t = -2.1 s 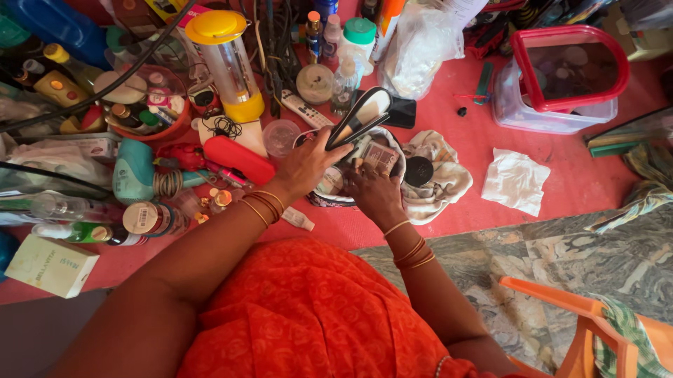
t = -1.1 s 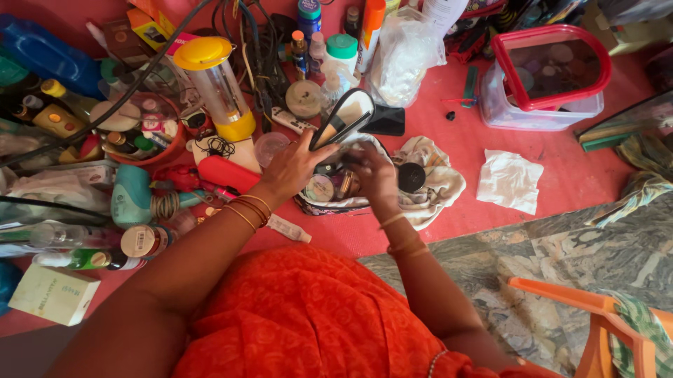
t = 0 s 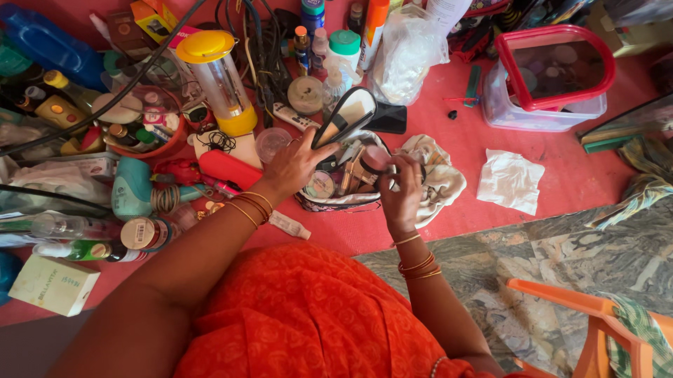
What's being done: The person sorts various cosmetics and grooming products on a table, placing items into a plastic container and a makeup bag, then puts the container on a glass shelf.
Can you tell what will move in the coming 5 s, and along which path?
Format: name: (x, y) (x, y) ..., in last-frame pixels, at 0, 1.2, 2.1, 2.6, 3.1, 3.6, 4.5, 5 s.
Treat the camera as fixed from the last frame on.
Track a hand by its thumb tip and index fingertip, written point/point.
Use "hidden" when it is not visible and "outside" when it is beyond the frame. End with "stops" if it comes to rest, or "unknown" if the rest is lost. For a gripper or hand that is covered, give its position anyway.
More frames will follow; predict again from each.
black butterfly-print makeup bag: (343, 166) (339, 166) (340, 163) (340, 163) (335, 162) (338, 165) (334, 157) (318, 166)
tan foundation tube with black cap: hidden hidden (389, 146) (376, 165) (330, 187) (330, 187) hidden hidden
floral eyeshadow palette: (345, 128) hidden (341, 154) (343, 141) (349, 154) (346, 154) hidden hidden
left hand: (311, 163)/(337, 145) (317, 183)/(325, 141) (311, 166)/(329, 134) (309, 160)/(330, 130) (315, 174)/(352, 161) (329, 137)/(330, 125) (329, 183)/(353, 169) (160, 163)/(153, 145)
right hand: (382, 173)/(388, 160) (325, 165)/(339, 149) (417, 147)/(418, 133) (408, 154)/(402, 152) (374, 169)/(376, 160) (364, 164)/(366, 155) (368, 153)/(371, 148) (401, 164)/(395, 155)

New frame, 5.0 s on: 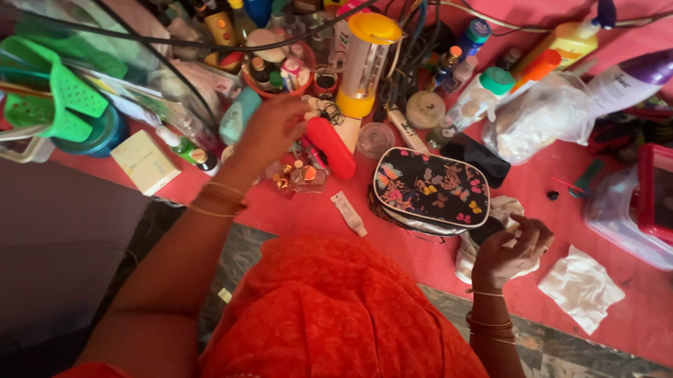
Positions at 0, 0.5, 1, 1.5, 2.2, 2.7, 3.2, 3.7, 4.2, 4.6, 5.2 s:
black butterfly-print makeup bag: (430, 192) (430, 192) (430, 192) (430, 192) (430, 192) (430, 192) (430, 192) (430, 192) (438, 193) (446, 197) (446, 198)
small purple bottle with pale cap: hidden hidden hidden (297, 154) (305, 135) (357, 134) (436, 168) (488, 195) (506, 225) (481, 224) hidden
small gold-capped bottle: (278, 180) (278, 180) (278, 180) (272, 182) (259, 188) (244, 158) (271, 186) (280, 187) stops
left hand: (306, 126)/(310, 108) (265, 219)/(256, 206) (270, 214)/(257, 182) (262, 190)/(263, 176) (256, 193)/(250, 183) (241, 167)/(241, 155) (275, 189)/(269, 183) (361, 196)/(356, 193) (433, 213)/(430, 191) (446, 178)/(447, 167) (451, 188)/(454, 177)
right hand: (509, 232)/(510, 221) (307, 158)/(300, 150) (288, 169)/(291, 165) (305, 150)/(300, 142) (318, 121)/(317, 117) (360, 109)/(352, 111) (450, 148)/(441, 144) (494, 187)/(500, 174) (501, 230)/(521, 214) (483, 222)/(499, 222) (475, 219)/(484, 212)

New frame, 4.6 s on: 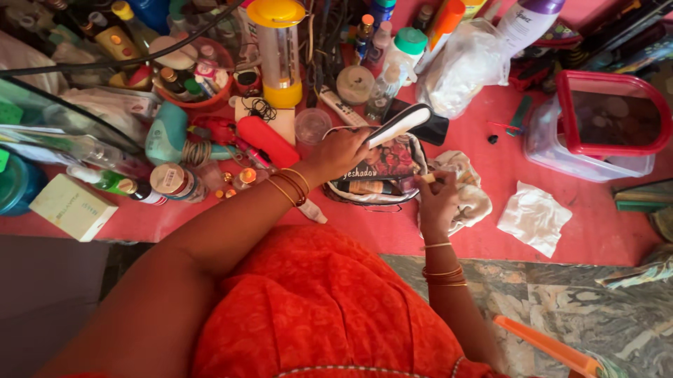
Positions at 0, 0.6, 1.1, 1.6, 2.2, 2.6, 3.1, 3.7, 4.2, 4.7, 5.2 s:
round black jar: (436, 187) (436, 187) (436, 187) (436, 187) (436, 187) (436, 187) (436, 187) (436, 187) (441, 182) (457, 178) (423, 172)
floral eyeshadow palette: (380, 163) (380, 163) (380, 163) (380, 163) (380, 163) (380, 163) (380, 163) (380, 163) (380, 163) (388, 149) (396, 136)
left hand: (369, 145)/(368, 135) (373, 154)/(375, 142) (356, 198)/(387, 198) (352, 200)/(386, 199) (356, 200)/(380, 196) (330, 184)/(332, 182) (359, 177)/(375, 138) (364, 208)/(398, 141) (374, 164)/(393, 154) (389, 191)/(399, 138) (370, 157)/(369, 147)
right hand: (418, 178)/(432, 175) (414, 177)/(420, 170) (439, 135)/(441, 135) (412, 134)/(407, 133) (336, 134)/(345, 133) (305, 175)/(311, 164) (328, 206)/(328, 194) (302, 204)/(296, 198) (432, 189)/(459, 168) (470, 174)/(475, 164) (408, 182)/(434, 161)

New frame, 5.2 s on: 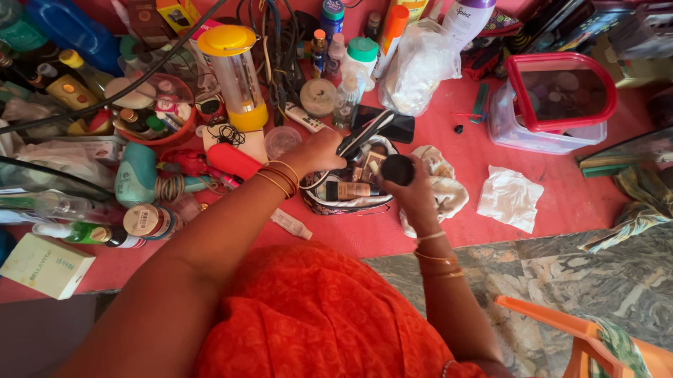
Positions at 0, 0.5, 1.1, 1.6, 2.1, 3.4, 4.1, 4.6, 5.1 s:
left hand: (341, 163)/(339, 153) (352, 172)/(359, 159) (359, 192)/(381, 168) (343, 215)/(374, 186) (329, 156)/(320, 134) (309, 200)/(304, 191) (307, 210)/(297, 216) (308, 212)/(307, 208) (318, 175)/(312, 163)
right hand: (381, 181)/(402, 158) (337, 176)/(337, 174) (386, 201)/(378, 194) (377, 133)/(367, 128) (377, 132)/(377, 129) (405, 152)/(400, 154) (299, 222)/(307, 209) (308, 212)/(311, 213) (314, 206)/(318, 213)

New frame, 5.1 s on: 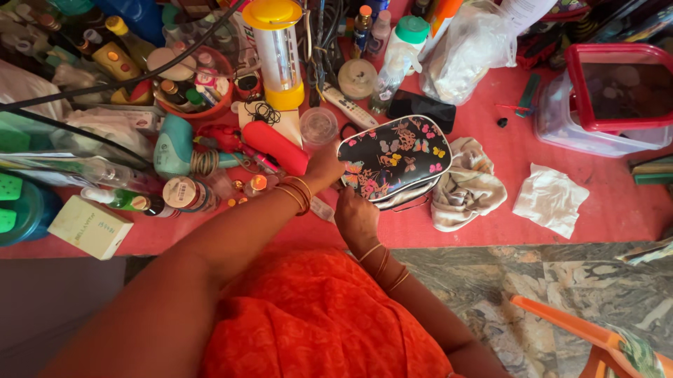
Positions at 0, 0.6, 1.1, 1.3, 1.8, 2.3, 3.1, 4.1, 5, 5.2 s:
black butterfly-print makeup bag: (394, 162) (387, 170) (384, 167) (385, 169) (389, 168) (381, 167) (405, 171) (411, 159) (322, 106) (329, 107)
stained cream cloth: (466, 185) (466, 185) (466, 185) (466, 185) (462, 183) (364, 132) (387, 96) (468, 144) (372, 86) (353, 182)
left hand: (348, 163)/(343, 149) (338, 154)/(344, 132) (363, 209)/(406, 145) (359, 210)/(408, 151) (356, 186)/(339, 148) (343, 176)/(332, 162) (382, 160)/(365, 139) (363, 145)/(360, 123) (253, 109)/(271, 109) (240, 107)/(253, 108)
right hand: (343, 194)/(347, 201) (450, 188)/(457, 187) (454, 153)/(450, 149) (439, 125)/(435, 125) (451, 215)/(459, 179) (364, 160)/(361, 140) (404, 136)/(415, 115) (486, 148)/(463, 140) (426, 101)/(443, 76) (387, 140)/(400, 117)

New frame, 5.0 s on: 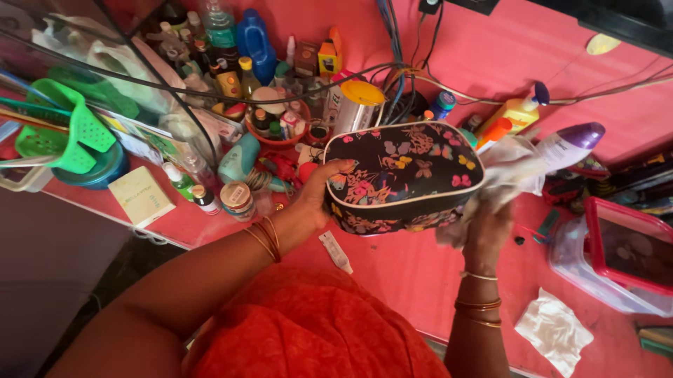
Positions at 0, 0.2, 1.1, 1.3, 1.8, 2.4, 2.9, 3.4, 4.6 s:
black butterfly-print makeup bag: (403, 176) (399, 177) outside outside outside outside outside outside hidden
stained cream cloth: (494, 184) (424, 246) hidden hidden hidden hidden hidden hidden (351, 187)
left hand: (350, 161)/(359, 165) (343, 157)/(347, 160) outside outside outside outside outside outside outside
right hand: (484, 200)/(502, 185) (432, 220)/(449, 204) outside outside outside outside outside outside outside

